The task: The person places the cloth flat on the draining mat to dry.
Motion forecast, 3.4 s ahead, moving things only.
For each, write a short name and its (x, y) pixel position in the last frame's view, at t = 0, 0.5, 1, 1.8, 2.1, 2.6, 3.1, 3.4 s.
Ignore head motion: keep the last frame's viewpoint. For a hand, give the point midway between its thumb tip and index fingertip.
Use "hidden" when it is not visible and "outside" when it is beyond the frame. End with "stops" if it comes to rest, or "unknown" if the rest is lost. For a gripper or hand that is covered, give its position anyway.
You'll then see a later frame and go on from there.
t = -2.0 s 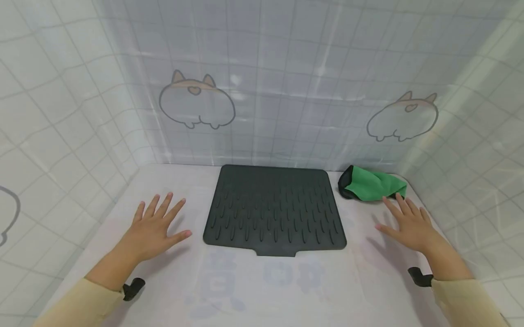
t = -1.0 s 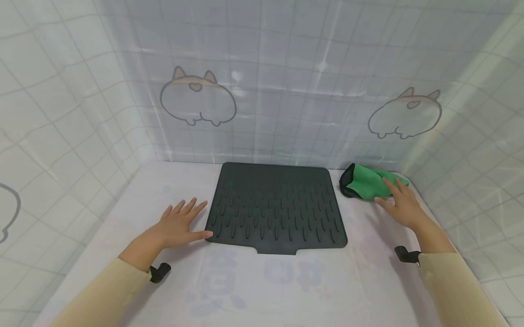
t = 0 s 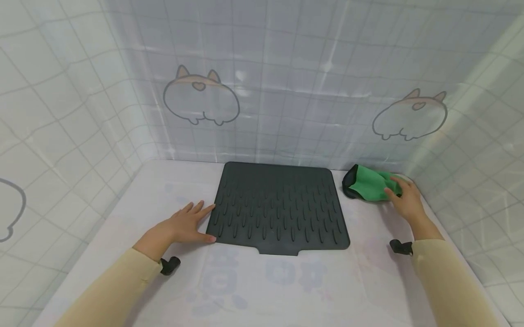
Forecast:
green cloth with black trim: (373, 183) (372, 184) (368, 185) (363, 185) (362, 184) (362, 178) (354, 174) (339, 173)
right hand: (385, 182) (377, 189) (371, 191) (368, 182) (368, 177) (368, 165) (359, 154) (349, 147)

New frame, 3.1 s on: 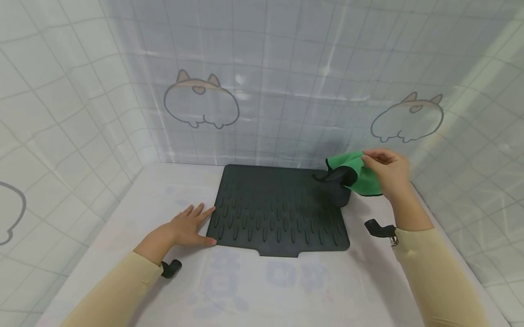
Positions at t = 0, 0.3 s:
green cloth with black trim: (352, 175) (338, 174)
right hand: (358, 155) (347, 149)

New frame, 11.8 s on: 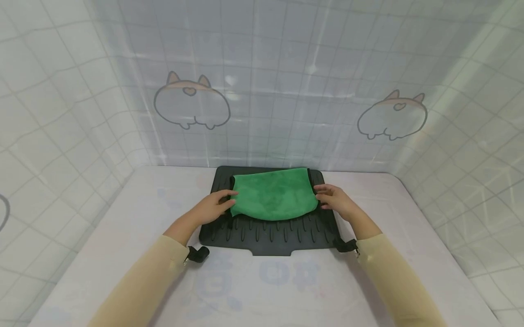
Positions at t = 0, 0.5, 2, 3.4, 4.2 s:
green cloth with black trim: (274, 195) (274, 194) (275, 204) stops

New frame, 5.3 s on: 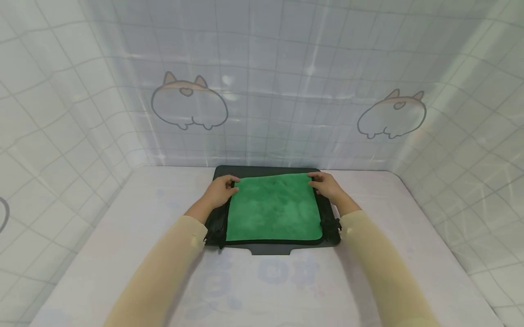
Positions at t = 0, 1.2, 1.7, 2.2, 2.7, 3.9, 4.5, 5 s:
left hand: (231, 185) (229, 191) (230, 188) (229, 178) (229, 178) (231, 179) (233, 180) (246, 191)
right hand: (302, 179) (305, 186) (303, 184) (304, 174) (302, 175) (299, 180) (297, 180) (282, 192)

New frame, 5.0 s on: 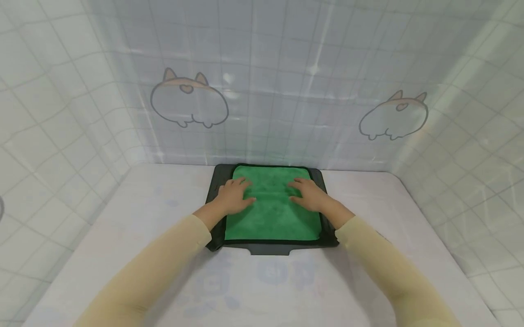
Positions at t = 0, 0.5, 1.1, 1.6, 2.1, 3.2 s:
left hand: (246, 191) (251, 213) (247, 213) (238, 183) (235, 177) (240, 181)
right hand: (282, 192) (280, 209) (285, 209) (290, 181) (295, 174) (295, 178)

